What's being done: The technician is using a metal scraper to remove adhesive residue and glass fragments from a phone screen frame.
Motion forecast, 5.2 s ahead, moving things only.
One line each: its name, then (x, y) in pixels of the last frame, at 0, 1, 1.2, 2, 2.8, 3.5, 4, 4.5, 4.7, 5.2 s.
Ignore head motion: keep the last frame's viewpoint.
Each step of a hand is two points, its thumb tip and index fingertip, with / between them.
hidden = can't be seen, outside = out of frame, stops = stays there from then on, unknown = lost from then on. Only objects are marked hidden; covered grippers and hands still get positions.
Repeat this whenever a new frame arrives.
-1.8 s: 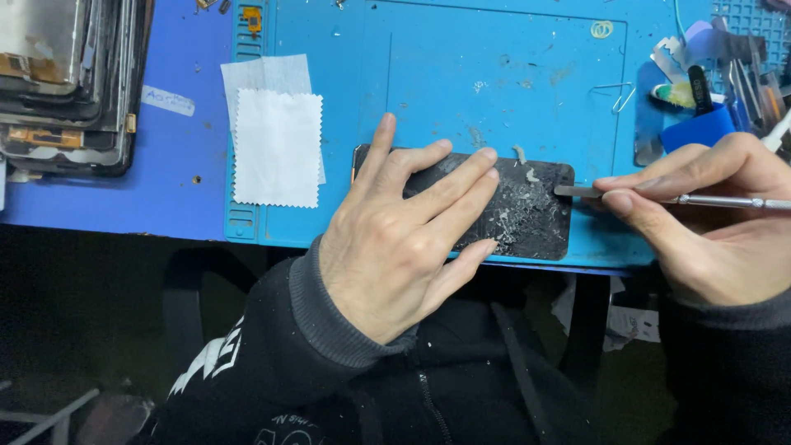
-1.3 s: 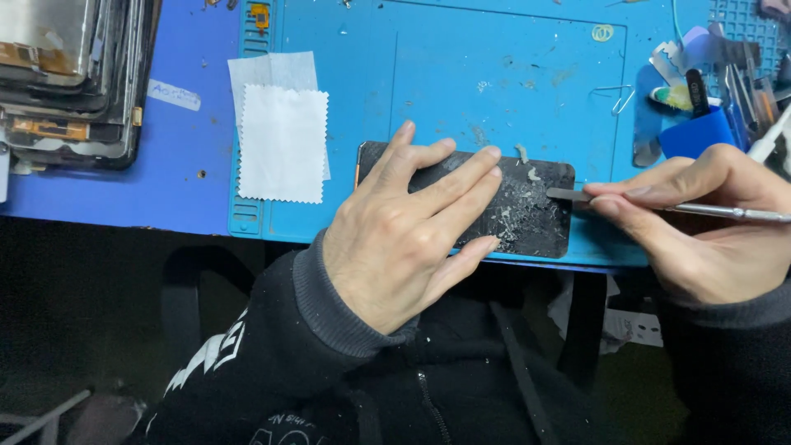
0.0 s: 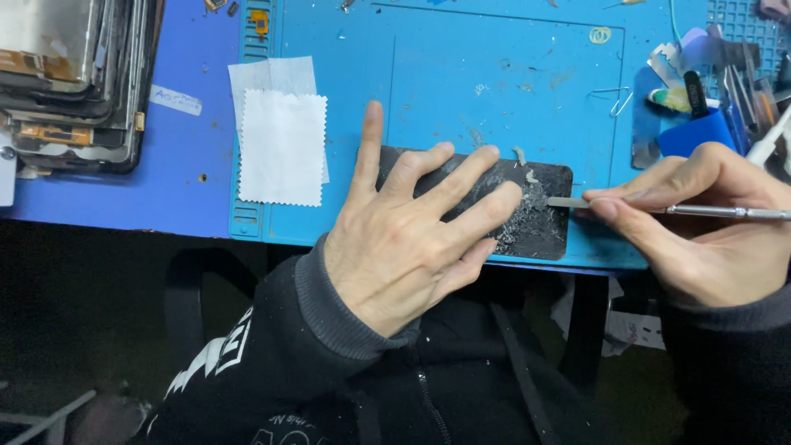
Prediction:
metal scraper with flat blade: (684, 210) (687, 187) (662, 227) (701, 170) (682, 195) (649, 200) (721, 218) (729, 192) (770, 144) (731, 205)
left hand: (488, 243)/(512, 193) (498, 231)/(513, 175) (484, 242)/(506, 194) (498, 221)/(520, 175) (487, 240)/(515, 190) (475, 257)/(505, 207) (537, 264)/(573, 208) (523, 267)/(561, 213) (520, 252)/(555, 181) (519, 256)/(533, 157)
right hand: (612, 196)/(649, 206) (584, 188)/(615, 190) (578, 218)/(605, 225) (597, 170)/(624, 173) (597, 196)/(620, 193) (584, 201)/(605, 196) (622, 208)/(650, 208) (651, 192)/(683, 171) (658, 156)/(693, 140) (645, 198)/(678, 183)

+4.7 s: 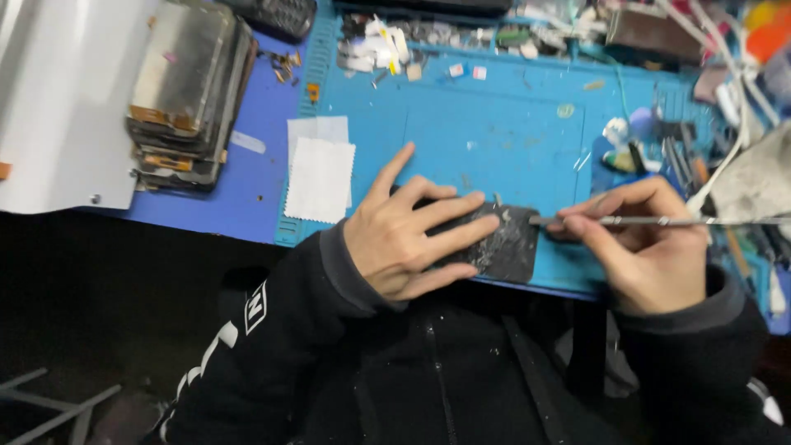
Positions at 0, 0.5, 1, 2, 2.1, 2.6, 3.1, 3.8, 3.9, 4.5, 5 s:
metal scraper with flat blade: (653, 221) (622, 261) (623, 254) (620, 258) (609, 255) (623, 259) (615, 260) (619, 261) (612, 258) (616, 264) (617, 264)
left hand: (466, 276)/(493, 226) (467, 280)/(481, 207) (466, 266)/(481, 198) (467, 264)/(476, 209) stops
right hand: (580, 220)/(603, 211) (568, 250)/(588, 241) (567, 236)/(594, 247) (568, 237)/(597, 253) (558, 241)/(594, 250) (568, 238)/(596, 254) (560, 248)/(587, 250) (565, 244)/(591, 253) (559, 241)/(588, 249) (562, 247)/(588, 254) (561, 249)/(587, 255)

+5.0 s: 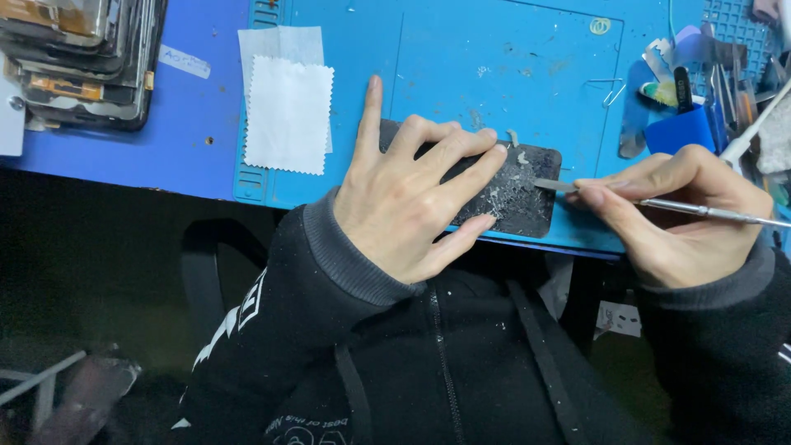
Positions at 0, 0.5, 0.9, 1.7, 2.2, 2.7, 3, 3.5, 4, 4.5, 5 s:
metal scraper with flat blade: (670, 205) (660, 203) (657, 208) (653, 206) (664, 211) (651, 207) (651, 206) (661, 208) (656, 209) (649, 207) (658, 213)
right hand: (598, 192)/(631, 197) (591, 192)/(628, 196) (589, 191)/(630, 194) (585, 188)/(623, 197) (587, 187)/(627, 195) (578, 192)/(614, 191) (583, 193)/(616, 195) (590, 186)/(625, 196) (583, 192)/(615, 193) (580, 186)/(620, 198) (585, 188)/(623, 200)

